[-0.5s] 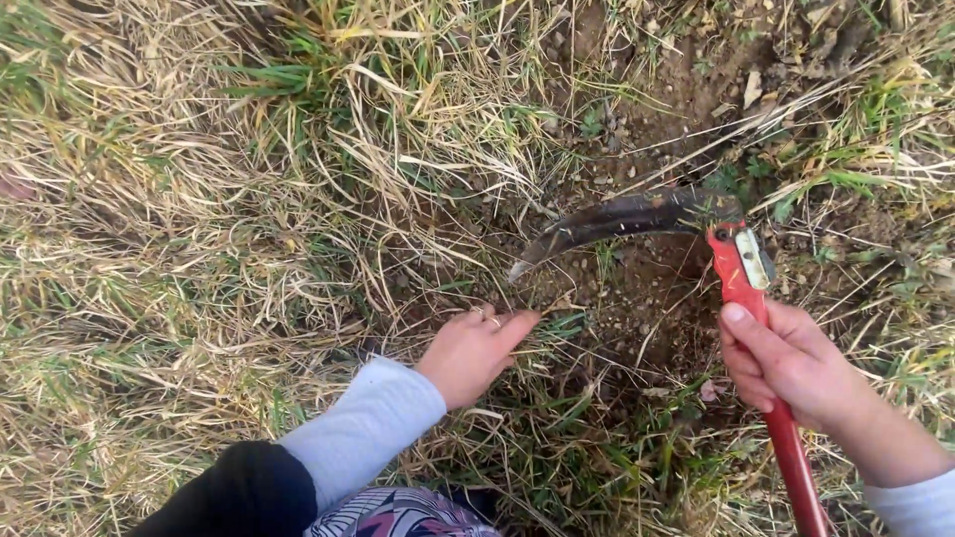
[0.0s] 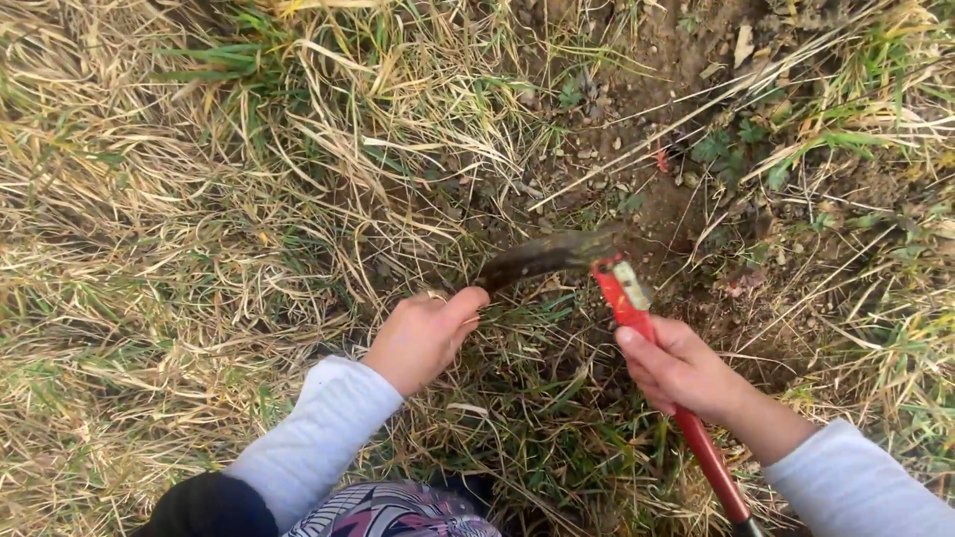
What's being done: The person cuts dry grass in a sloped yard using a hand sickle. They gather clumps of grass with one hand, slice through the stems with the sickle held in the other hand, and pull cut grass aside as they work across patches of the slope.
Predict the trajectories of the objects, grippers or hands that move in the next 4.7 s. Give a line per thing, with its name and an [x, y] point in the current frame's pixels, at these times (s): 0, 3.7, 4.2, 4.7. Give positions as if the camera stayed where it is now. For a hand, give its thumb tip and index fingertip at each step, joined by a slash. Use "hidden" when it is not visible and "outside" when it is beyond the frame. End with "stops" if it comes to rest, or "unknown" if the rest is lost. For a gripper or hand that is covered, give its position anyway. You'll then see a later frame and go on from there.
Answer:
red-handled sickle: [619, 291] hidden hidden outside

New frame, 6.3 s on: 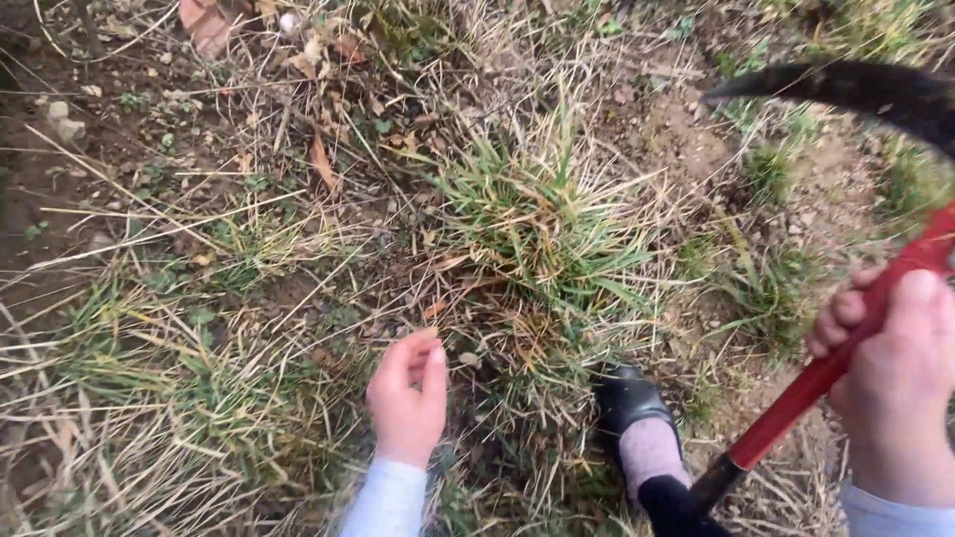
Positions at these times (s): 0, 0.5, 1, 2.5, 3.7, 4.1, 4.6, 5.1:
red-handled sickle: [928, 246] [892, 250] [883, 316] [662, 366] [626, 337] [728, 422] [691, 305] [661, 268]
handful of green and dry grass: hidden hidden hidden [620, 196] [662, 202] [528, 236] hidden hidden
left hand: [439, 354]/[437, 335] [500, 309]/[497, 288] [519, 329]/[530, 304] [626, 231]/[649, 172] [731, 186]/[707, 199] [587, 173]/[587, 160] [435, 242]/[408, 191] [539, 221]/[522, 173]
right hand: [901, 276]/[862, 282] [853, 288]/[819, 306] [850, 342]/[805, 355] [643, 381]/[621, 387] [623, 365]/[622, 398] [707, 441]/[688, 463] [681, 306]/[663, 317] [650, 277]/[637, 297]

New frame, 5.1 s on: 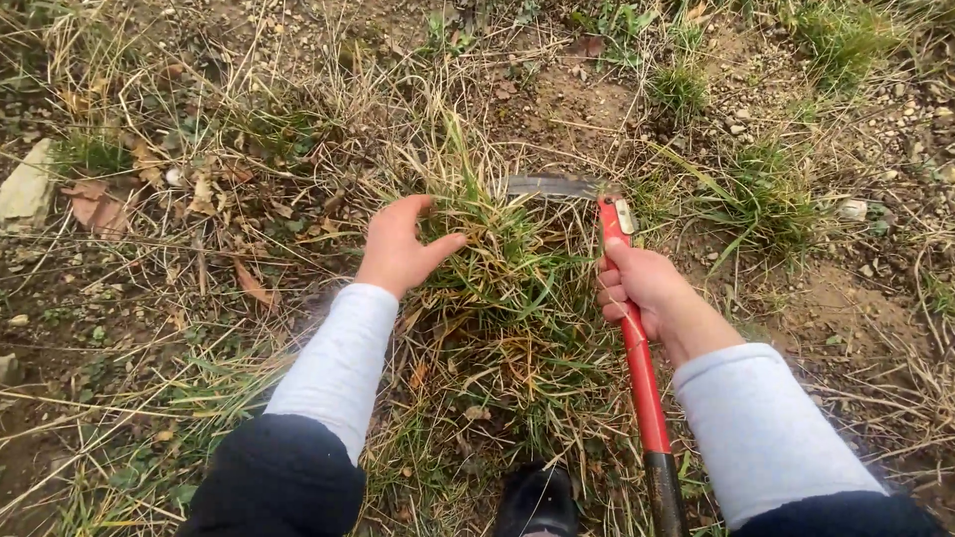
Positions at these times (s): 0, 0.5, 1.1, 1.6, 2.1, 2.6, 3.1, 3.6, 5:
red-handled sickle: [612, 224] [563, 228] [555, 245] [705, 322] [658, 245] [533, 198] [527, 190] [500, 238] [637, 264]
handful of dry grass stalks: [452, 179] [456, 171] [491, 170] [434, 159] [246, 309] hidden hidden hidden hidden
handful of green and dry grass: hidden hidden hidden hidden hidden [400, 233] [396, 211] [415, 191] hidden
left hand: [465, 237]/[430, 201] [495, 211]/[434, 161] [499, 180]/[494, 130] [444, 193]/[427, 128] [237, 335]/[218, 301] [399, 280]/[391, 266] [416, 226]/[386, 218] [422, 224]/[402, 206] [448, 298]/[433, 270]
right hand: [607, 238]/[605, 263] [562, 250]/[562, 273] [548, 270]/[549, 295] [699, 367]/[695, 398] [645, 287]/[636, 315] [522, 254]/[536, 265] [533, 216]/[544, 241] [515, 265]/[526, 286] [624, 322]/[626, 357]

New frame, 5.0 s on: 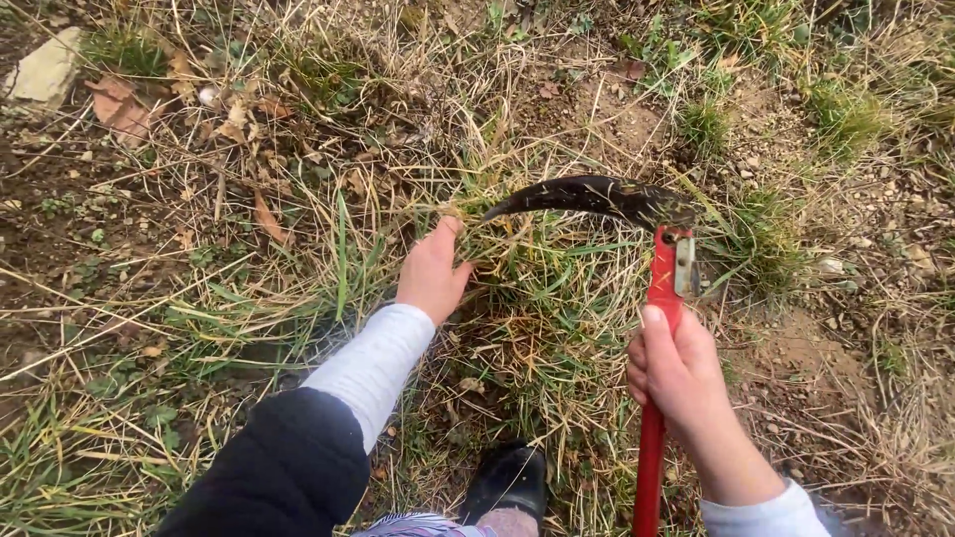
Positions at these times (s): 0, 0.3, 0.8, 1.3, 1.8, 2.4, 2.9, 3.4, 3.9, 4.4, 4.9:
red-handled sickle: [667, 261] [621, 256] [603, 278] [757, 335] [735, 317] [715, 317] [678, 279] [630, 249] [577, 257] [635, 331] [847, 360]
left hand: [470, 267]/[462, 238] [459, 251]/[453, 228] [480, 255]/[478, 232] [332, 289]/[351, 275] [498, 226]/[535, 196] [522, 221]/[545, 141] [512, 237]/[485, 142] [475, 214]/[476, 144] [471, 210]/[494, 156] [486, 244]/[508, 204] [502, 316]/[522, 280]
right hand: [643, 313]/[641, 343] [610, 301]/[599, 319] [597, 324]/[600, 352] [739, 388]/[743, 416] [703, 337]/[703, 352] [682, 340]/[682, 359] [642, 320]/[639, 338] [600, 292]/[587, 299] [562, 289]/[552, 301] [623, 381]/[618, 394] [811, 393]/[786, 423]

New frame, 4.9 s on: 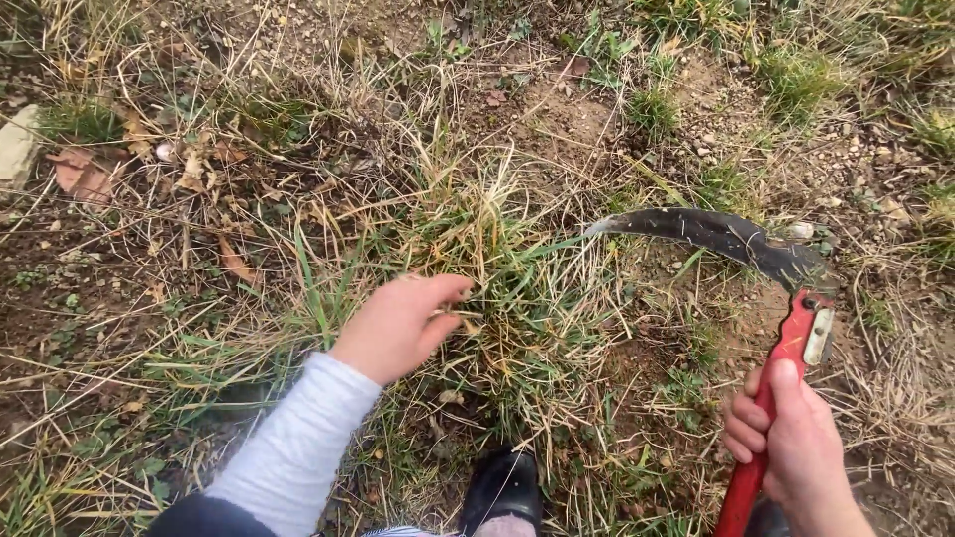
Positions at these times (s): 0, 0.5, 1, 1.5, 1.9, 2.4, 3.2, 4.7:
red-handled sickle: [800, 322] [744, 444] [714, 433] [620, 381] [730, 406] [686, 316] [622, 257] [712, 341]
left hand: [456, 324]/[474, 287] [543, 384]/[575, 314] [513, 329]/[583, 293] [513, 320]/[570, 294] [518, 322]/[557, 307] [375, 329]/[353, 301] [438, 238]/[440, 206] [394, 335]/[401, 342]
right hand: [771, 359]/[751, 393] [726, 475]/[707, 507] [699, 461]/[676, 491] [608, 412]/[604, 448] [714, 443]/[728, 487] [665, 336]/[651, 356] [609, 276]/[596, 295] [710, 389]/[712, 418]

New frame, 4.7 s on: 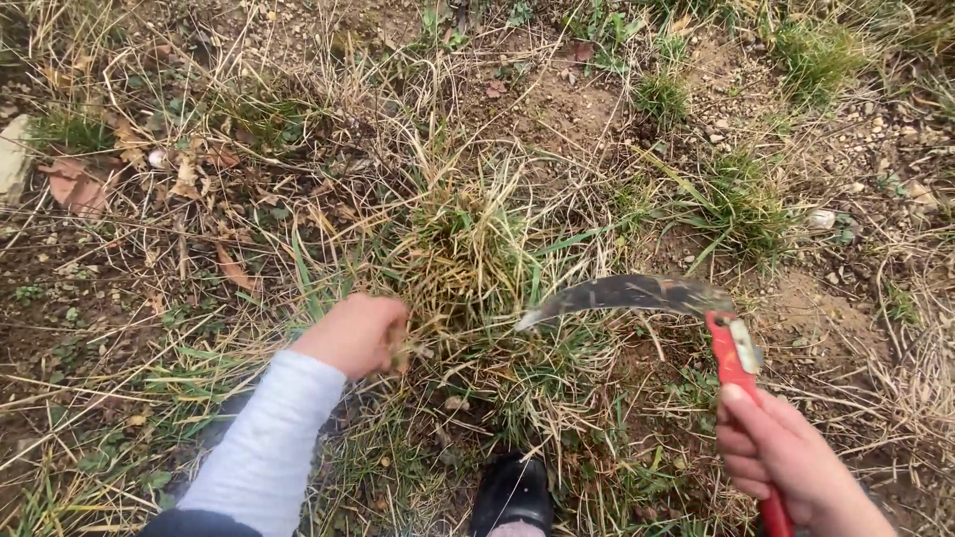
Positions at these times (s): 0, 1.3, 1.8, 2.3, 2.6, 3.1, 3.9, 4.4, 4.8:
red-handled sickle: [725, 343] [661, 337] [599, 310] [710, 389] [832, 371] [796, 381] [637, 309] [589, 353] [829, 406]
handful of green grass blades: hidden hidden hidden hidden hidden [554, 284] [515, 227] [522, 220] [415, 284]
left hand: [392, 346]/[400, 354] [491, 257]/[540, 221] [496, 254]/[535, 231] [484, 306]/[507, 284] [493, 442]/[532, 400] [517, 283]/[568, 232] [512, 233]/[542, 216] [511, 205]/[545, 191] [415, 309]/[437, 301]
right hand: [723, 394]/[726, 425] [636, 366]/[630, 389] [581, 340]/[580, 355] [711, 441]/[726, 462] [808, 415]/[803, 445] [763, 422]/[757, 443] [611, 335]/[619, 356] [577, 391]/[569, 403] [811, 454]/[823, 479]

